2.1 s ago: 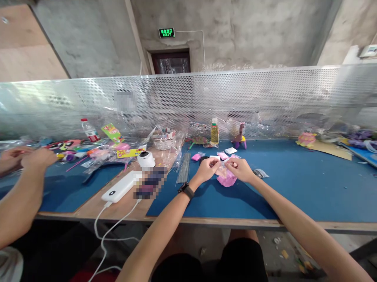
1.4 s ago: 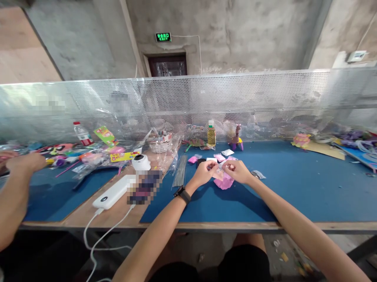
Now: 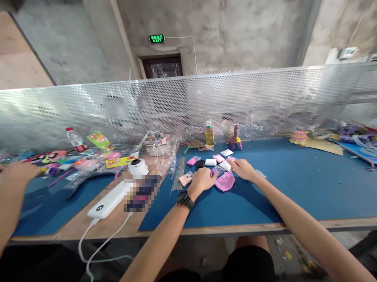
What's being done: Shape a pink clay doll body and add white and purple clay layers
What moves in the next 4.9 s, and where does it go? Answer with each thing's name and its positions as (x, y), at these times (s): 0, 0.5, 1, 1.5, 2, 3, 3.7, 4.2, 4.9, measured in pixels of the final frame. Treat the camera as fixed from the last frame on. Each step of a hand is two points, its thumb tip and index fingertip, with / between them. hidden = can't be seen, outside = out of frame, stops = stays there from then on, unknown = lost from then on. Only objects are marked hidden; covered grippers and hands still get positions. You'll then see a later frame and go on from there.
flat pink clay doll body: (225, 182) (220, 178) (224, 175) (224, 174) (224, 181) (221, 179) (220, 176) (220, 179) (216, 174)
left hand: (217, 172)/(211, 180) (216, 161)/(216, 165) (222, 168)/(224, 165) (222, 164)/(224, 165) (225, 167)/(223, 169) (221, 165)/(219, 172) (219, 163)/(218, 169) (222, 170)/(216, 174) (219, 164)/(221, 165)
right hand: (227, 160)/(232, 173) (231, 157)/(229, 154) (222, 165)/(221, 166) (225, 160)/(229, 150) (234, 152)/(223, 155) (225, 162)/(222, 166) (222, 166)/(228, 174) stops

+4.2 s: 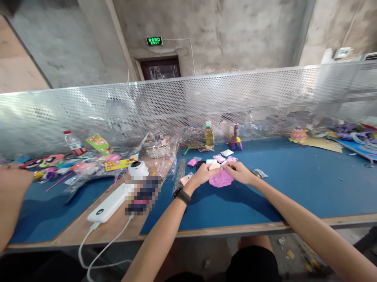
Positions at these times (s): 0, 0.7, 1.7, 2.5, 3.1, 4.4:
flat pink clay doll body: (221, 179) (218, 174) (219, 169) (220, 167) (226, 164) (226, 165)
left hand: (223, 170)/(217, 175) (220, 164)/(221, 165) (222, 168)/(220, 168) (218, 168)/(218, 171) (220, 168)/(223, 167) (221, 167)/(224, 165)
right hand: (223, 166)/(227, 174) (223, 167)/(229, 174) (223, 167)/(226, 168) (224, 170)/(222, 167) (228, 168)/(225, 161) (229, 157)/(230, 164)

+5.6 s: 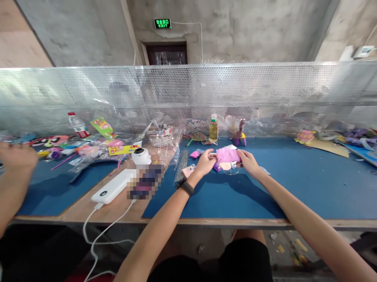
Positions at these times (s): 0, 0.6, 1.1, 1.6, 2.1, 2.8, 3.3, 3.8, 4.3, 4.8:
left hand: (217, 160)/(217, 148) (225, 163)/(223, 157) (224, 162)/(223, 158) (223, 157)/(224, 157) (224, 159)/(223, 157) (219, 153)/(219, 154) (223, 157)/(224, 157) (223, 156)/(223, 155) (224, 157)/(225, 154) (226, 160)/(220, 164)
right hand: (236, 150)/(235, 157) (227, 160)/(229, 163) (227, 160)/(229, 163) (227, 160)/(233, 166) (229, 157)/(234, 166) (230, 155)/(227, 157) (229, 157)/(226, 159) (227, 161)/(230, 166) (226, 162)/(230, 168) (228, 158)/(233, 166)

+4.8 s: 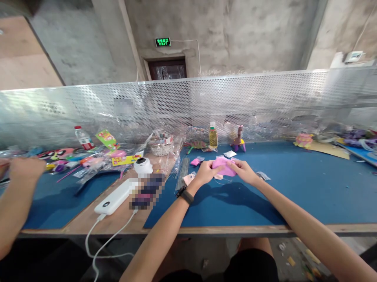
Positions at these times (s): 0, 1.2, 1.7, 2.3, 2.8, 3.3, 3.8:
left hand: (225, 167)/(220, 171) (225, 168)/(222, 170) (224, 167)/(222, 165) (224, 165)/(221, 164) (223, 166)/(221, 166) (226, 169)/(223, 164) (226, 170)/(224, 169)
right hand: (227, 165)/(232, 172) (224, 172)/(224, 176) (225, 167)/(226, 173) (229, 161)/(227, 166) (226, 166)/(224, 169) (224, 168)/(225, 168) (224, 167)/(225, 165)

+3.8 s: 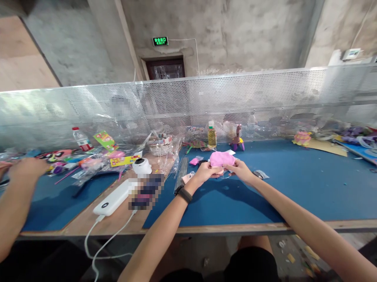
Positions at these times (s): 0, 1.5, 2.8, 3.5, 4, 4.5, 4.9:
flat pink clay doll body: (221, 159) (223, 159) (223, 166) (227, 174) (227, 179) (223, 176) (224, 174)
left hand: (225, 169)/(223, 168) (225, 166)/(220, 164) (221, 164)/(216, 161) (219, 161)/(221, 161) (223, 165)/(223, 165) (222, 165)/(217, 160) (225, 171)/(222, 171)

